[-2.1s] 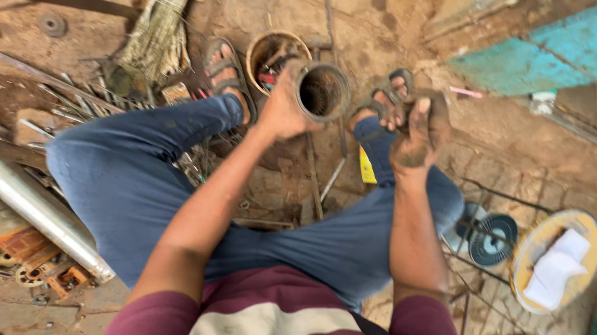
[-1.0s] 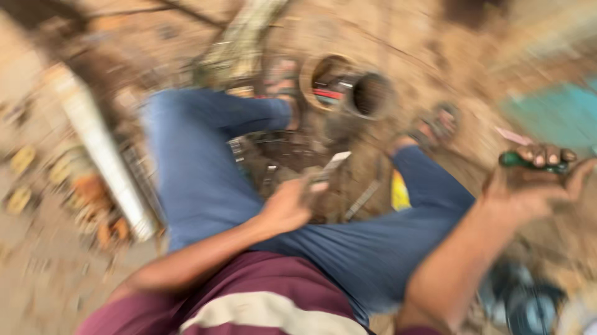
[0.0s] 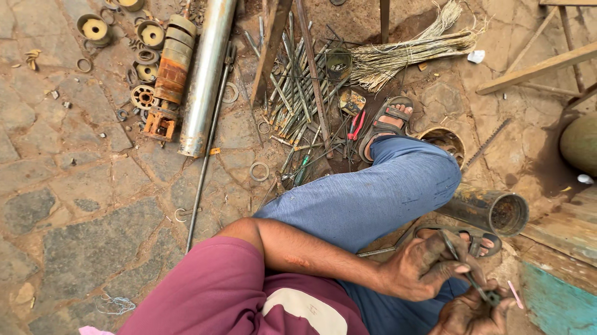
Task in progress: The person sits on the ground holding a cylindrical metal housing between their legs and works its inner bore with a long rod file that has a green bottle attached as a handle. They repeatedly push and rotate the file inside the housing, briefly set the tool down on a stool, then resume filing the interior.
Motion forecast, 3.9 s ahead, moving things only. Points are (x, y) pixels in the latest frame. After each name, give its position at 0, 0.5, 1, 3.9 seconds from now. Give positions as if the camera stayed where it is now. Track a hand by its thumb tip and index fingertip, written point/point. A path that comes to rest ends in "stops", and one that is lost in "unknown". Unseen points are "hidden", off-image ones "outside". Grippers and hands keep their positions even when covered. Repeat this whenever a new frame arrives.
small green-handled screwdriver: (491, 298) (433, 259) (441, 264) hidden
thin flat metal blade: (459, 259) (397, 213) (397, 207) hidden
left hand: (460, 264)/(461, 256) (416, 231)/(413, 222) (420, 231)/(411, 219) (306, 171)/(291, 163)
right hand: (513, 303)/(500, 292) (465, 280)/(462, 273) (469, 281)/(473, 280) unknown

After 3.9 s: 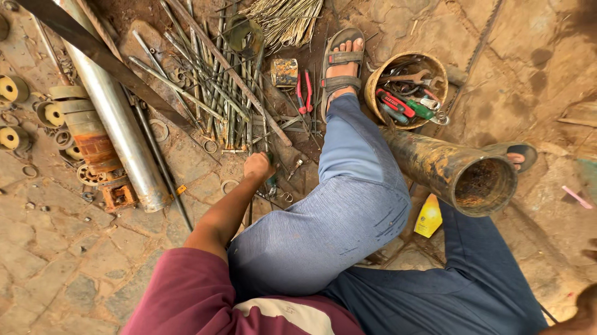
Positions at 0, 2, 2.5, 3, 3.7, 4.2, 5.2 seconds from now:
rusty cylindrical metal housing: (448, 170) (448, 170) (448, 170) (448, 170) (448, 170) (419, 199) (406, 210)
long rod tool with large green handle: (267, 149) hidden hidden (443, 133) outside outside outside

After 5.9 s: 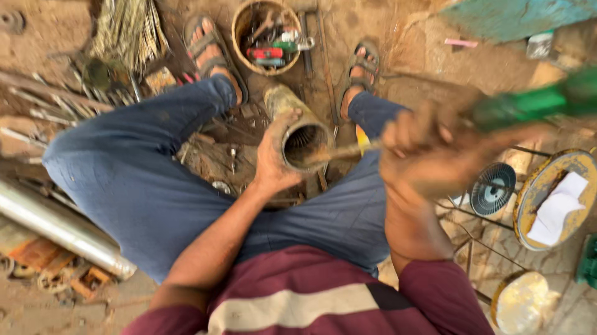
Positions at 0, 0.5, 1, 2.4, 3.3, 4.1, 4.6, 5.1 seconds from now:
rusty cylindrical metal housing: (298, 131) (296, 132) (294, 132) (294, 133) (298, 127) (303, 120) (305, 118) (308, 114)
long rod tool with large green handle: (466, 119) (462, 129) (463, 122) (458, 144) (413, 120) (438, 142) (453, 167) (434, 192)
left hand: (316, 167)/(293, 118) (312, 167)/(287, 120) (310, 166)/(284, 119) (311, 167)/(285, 117) (316, 156)/(294, 108) (319, 148)/(293, 99) (320, 147)/(296, 96) (321, 147)/(297, 93)
right hand: (509, 141)/(444, 137) (500, 124)/(420, 129) (483, 128)/(422, 132) (534, 158)/(440, 157) (470, 152)/(403, 144) (468, 155)/(414, 153) (448, 181)/(424, 172) (411, 186)/(401, 182)

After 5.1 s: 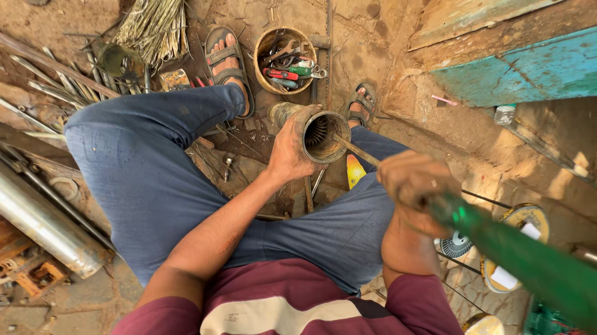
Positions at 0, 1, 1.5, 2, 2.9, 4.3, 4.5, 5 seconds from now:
long rod tool with large green handle: (438, 205) (432, 190) (416, 175) (393, 201) (423, 174) (423, 190) (424, 193) (424, 198)
right hand: (422, 194)/(406, 197) (458, 194)/(410, 188) (421, 214)/(397, 175) (369, 188)/(381, 181) (389, 170)/(395, 169) (398, 173)/(382, 162) (394, 168)/(383, 162) (397, 180)/(384, 173)

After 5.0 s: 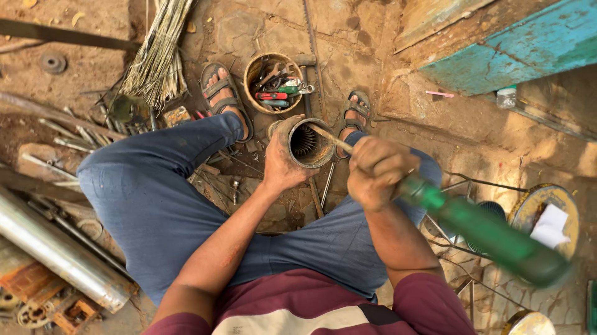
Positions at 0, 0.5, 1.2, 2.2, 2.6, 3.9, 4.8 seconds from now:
rusty cylindrical metal housing: (306, 141) (307, 140) (306, 140) (306, 140) (306, 140) (305, 140) (290, 108)
long rod tool with large green handle: (410, 188) (338, 237) (333, 244) (341, 241) (342, 238) (364, 233) (486, 132)
left hand: (319, 164)/(300, 118) (321, 163)/(299, 117) (318, 158)/(299, 117) (321, 164)/(297, 117) (321, 162)/(298, 116) (319, 164)/(297, 116) (289, 134)/(297, 75)
right hand: (378, 175)/(371, 171) (318, 226)/(322, 217) (307, 223)/(314, 219) (319, 210)/(326, 214) (323, 212)/(332, 216) (337, 205)/(345, 209) (500, 153)/(449, 126)

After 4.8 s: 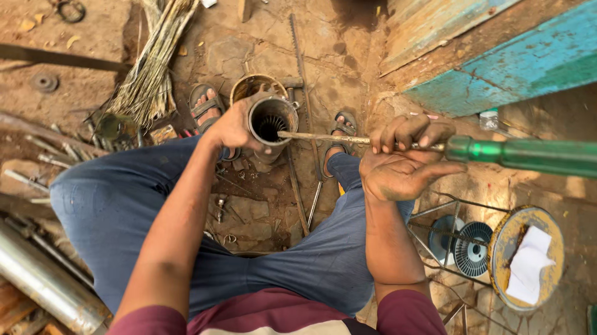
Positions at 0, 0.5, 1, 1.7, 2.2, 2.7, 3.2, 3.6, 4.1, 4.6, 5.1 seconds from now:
rusty cylindrical metal housing: (271, 126) (301, 120) (289, 129) (290, 126) stops
long rod tool with large green handle: (452, 148) (429, 134) (378, 152) (372, 193) (383, 176) (381, 153) (364, 122) (356, 96) (373, 99) (386, 91) (401, 93)
left hand: (271, 151)/(279, 94) (318, 139)/(296, 97) (301, 150)/(280, 103) (313, 146)/(288, 100) (307, 148)/(287, 101) stops
right hand: (466, 168)/(419, 142) (450, 160)/(404, 137) (395, 191)/(356, 154) (382, 229)/(355, 184) (391, 207)/(358, 163) (383, 168)/(353, 140) (371, 144)/(344, 128) (372, 128)/(341, 116) (367, 118)/(349, 111) (374, 107)/(362, 104) (380, 101)/(368, 106)

